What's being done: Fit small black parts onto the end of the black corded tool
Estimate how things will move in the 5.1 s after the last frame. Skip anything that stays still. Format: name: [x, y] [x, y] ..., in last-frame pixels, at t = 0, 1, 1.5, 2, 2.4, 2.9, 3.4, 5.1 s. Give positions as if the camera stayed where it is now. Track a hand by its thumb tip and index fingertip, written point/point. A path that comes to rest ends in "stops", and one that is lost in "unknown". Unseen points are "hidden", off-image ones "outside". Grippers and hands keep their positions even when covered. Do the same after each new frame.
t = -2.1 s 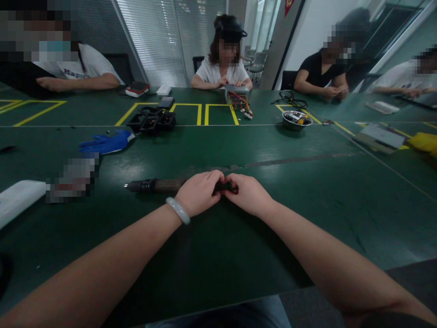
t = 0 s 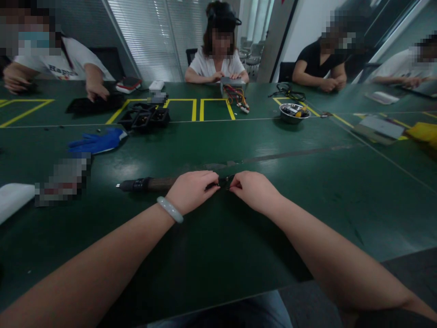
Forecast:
left hand: [218, 188]/[218, 184] [218, 187]/[218, 184] [217, 187]/[218, 182] [216, 188]/[218, 184] [217, 187]/[218, 185] [218, 187]/[219, 186] [219, 190]/[218, 179] [220, 221]/[225, 218]
right hand: [232, 188]/[233, 189] [224, 185]/[224, 187] [224, 185]/[223, 188] [223, 185]/[222, 186] stops

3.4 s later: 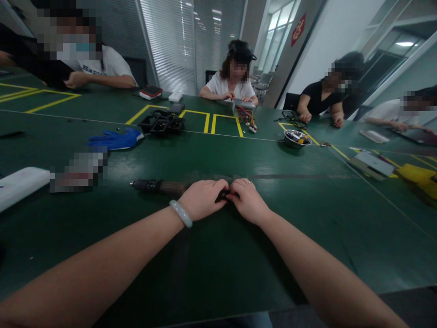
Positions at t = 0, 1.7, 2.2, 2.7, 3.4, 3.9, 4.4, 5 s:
black corded electric screwdriver: [181, 189] hidden hidden [349, 185] [184, 189] [186, 188] [179, 191] [180, 193]
left hand: [225, 201]/[226, 190] [224, 231]/[229, 229] [225, 231]/[230, 229] [226, 230]/[231, 227] [230, 197]/[230, 173] [228, 198]/[232, 183] [209, 203]/[219, 198] [210, 207]/[225, 202]

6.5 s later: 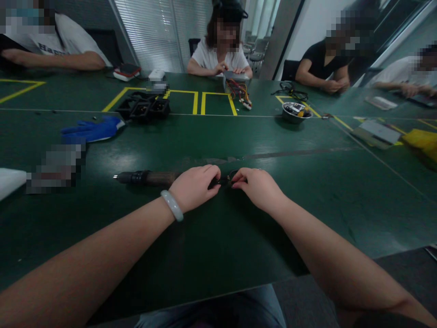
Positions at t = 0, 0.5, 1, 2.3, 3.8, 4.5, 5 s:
right hand: [235, 184]/[234, 182] [232, 186]/[231, 183] [227, 183]/[226, 182] stops

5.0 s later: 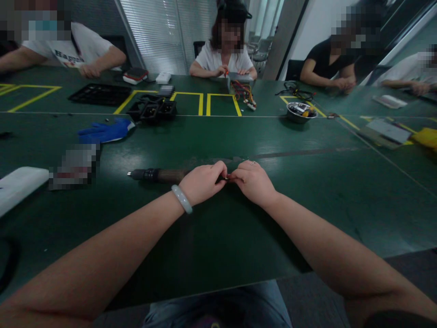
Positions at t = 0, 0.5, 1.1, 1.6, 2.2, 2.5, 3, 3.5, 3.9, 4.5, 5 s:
right hand: [232, 178]/[231, 180] [232, 179]/[231, 180] [231, 181]/[229, 176] [232, 181]/[227, 166] [232, 183]/[236, 182] [232, 183]/[235, 182] [231, 182]/[234, 182] [233, 181]/[236, 181] [235, 179]/[238, 178] [231, 181]/[229, 179] [230, 180]/[228, 181]

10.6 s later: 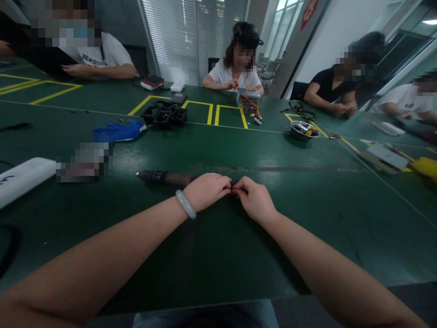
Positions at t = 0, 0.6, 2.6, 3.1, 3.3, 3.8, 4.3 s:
black corded electric screwdriver: [184, 180] [184, 179] hidden hidden [347, 184] [290, 159] [218, 176]
left hand: [230, 192]/[229, 189] [229, 190]/[228, 188] [233, 231]/[236, 229] [234, 231]/[236, 229] [235, 231]/[238, 227] [236, 229]/[239, 226] [220, 188]/[233, 167]

